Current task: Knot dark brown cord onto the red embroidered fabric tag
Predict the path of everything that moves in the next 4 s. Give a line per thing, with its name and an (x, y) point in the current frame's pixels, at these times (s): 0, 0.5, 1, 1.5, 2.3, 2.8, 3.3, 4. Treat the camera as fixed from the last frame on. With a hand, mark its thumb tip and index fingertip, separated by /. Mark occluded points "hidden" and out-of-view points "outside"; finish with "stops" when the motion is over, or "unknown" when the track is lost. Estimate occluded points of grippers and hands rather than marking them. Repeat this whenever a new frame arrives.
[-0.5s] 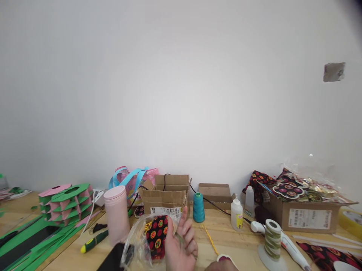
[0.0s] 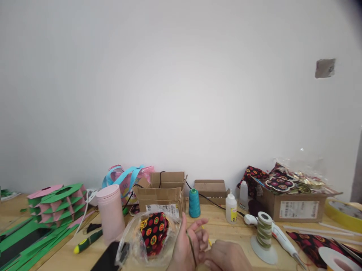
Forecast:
olive green thread bundle: (192, 248) (211, 261) (190, 249) (196, 251) (206, 268) (186, 242) (200, 256) (194, 256)
left hand: (185, 212)/(206, 221) (206, 228)/(225, 269) (174, 217)/(196, 214) (186, 215)/(206, 234) (200, 231)/outside (168, 215)/(188, 202) (195, 219)/(213, 246) (178, 220)/(203, 218)
right hand: (207, 259)/(205, 264) (215, 235)/(212, 246) unknown

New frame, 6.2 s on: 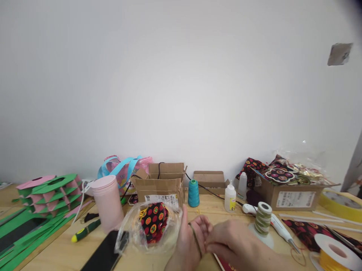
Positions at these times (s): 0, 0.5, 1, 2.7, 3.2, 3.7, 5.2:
olive green thread bundle: (196, 241) (212, 254) (185, 232) (192, 240) (199, 242) (192, 238) (194, 245)
left hand: (187, 207)/(207, 221) (205, 221)/outside (173, 207)/(186, 201) (173, 208)/(196, 196) (190, 206)/(211, 213) (184, 208)/(192, 219) (189, 208)/(199, 214)
right hand: (211, 247)/(214, 261) (211, 231)/(208, 240) (206, 252)/(204, 261) (198, 260)/(198, 256) (209, 246)/(210, 252) (232, 210)/(227, 213) (297, 181)/(289, 182)

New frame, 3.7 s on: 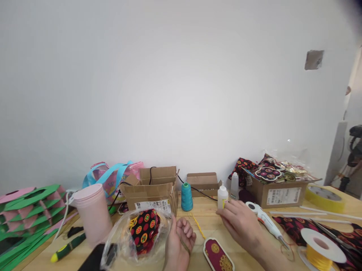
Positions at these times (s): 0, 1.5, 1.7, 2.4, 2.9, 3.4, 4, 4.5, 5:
olive green thread bundle: (184, 245) (184, 252) (189, 243) (182, 237) (184, 241) (187, 245) (184, 243) stops
left hand: (176, 214)/(184, 225) (181, 213)/(190, 219) (185, 207)/(197, 212) (180, 207)/(195, 209) unknown
right hand: (223, 212)/(218, 215) (279, 180)/(274, 180) (223, 200)/(209, 201) unknown

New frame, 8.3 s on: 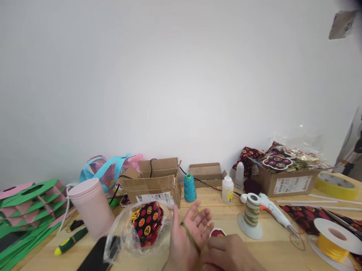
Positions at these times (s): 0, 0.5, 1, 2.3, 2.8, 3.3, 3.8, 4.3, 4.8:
olive green thread bundle: (191, 237) (214, 258) (190, 239) (214, 257) (189, 236) (184, 235) (195, 210) (150, 219) (81, 224)
olive green striped thread spool: (252, 213) (252, 213) (252, 213) (252, 213) (252, 213) (248, 207) (245, 203) (246, 217) (245, 214)
left hand: (180, 205)/(200, 201) (212, 222)/(236, 243) (172, 206)/(193, 200) (207, 220)/(240, 250) (173, 205)/(192, 199) (187, 206)/(186, 222) (191, 178)/(199, 180) (138, 172)/(133, 155) (66, 190)/(67, 167)
right hand: (203, 262)/(206, 270) (210, 237)/(212, 243) (206, 257)/(208, 266) (211, 236)/(212, 242) (211, 240)/(210, 250) (228, 203)/(225, 207) (248, 153)/(246, 158) (302, 67)/(287, 77) unknown

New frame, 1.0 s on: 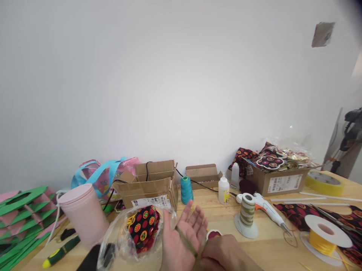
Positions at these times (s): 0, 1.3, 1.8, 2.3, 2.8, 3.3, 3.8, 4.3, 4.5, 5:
olive green thread bundle: (187, 242) (211, 260) (186, 240) (180, 238) (191, 212) (145, 223) (73, 232) outside outside (193, 225)
olive green striped thread spool: (247, 212) (247, 212) (247, 212) (243, 207) (241, 203) (241, 216) (240, 212) stops
left hand: (169, 209)/(190, 202) (204, 222)/(236, 251) (170, 208)/(188, 201) (183, 208)/(183, 225) (187, 180)/(194, 182) (133, 176)/(128, 159) (58, 197)/(59, 173) (143, 227)/(152, 199) (184, 210)/(198, 191) (183, 191)/(196, 180)
right hand: (203, 260)/(206, 269) (208, 238)/(209, 244) (209, 242)/(208, 253) (224, 204)/(221, 208) (242, 155)/(240, 159) (288, 74)/(275, 82) unknown

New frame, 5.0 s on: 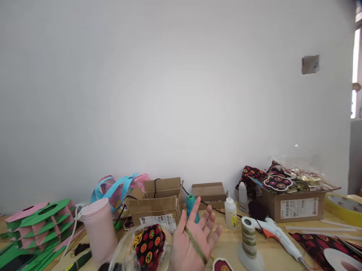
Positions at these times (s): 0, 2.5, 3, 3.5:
olive green thread bundle: (196, 245) (194, 263) stops
left hand: (187, 210)/(199, 198) (180, 227)/(197, 220) unknown

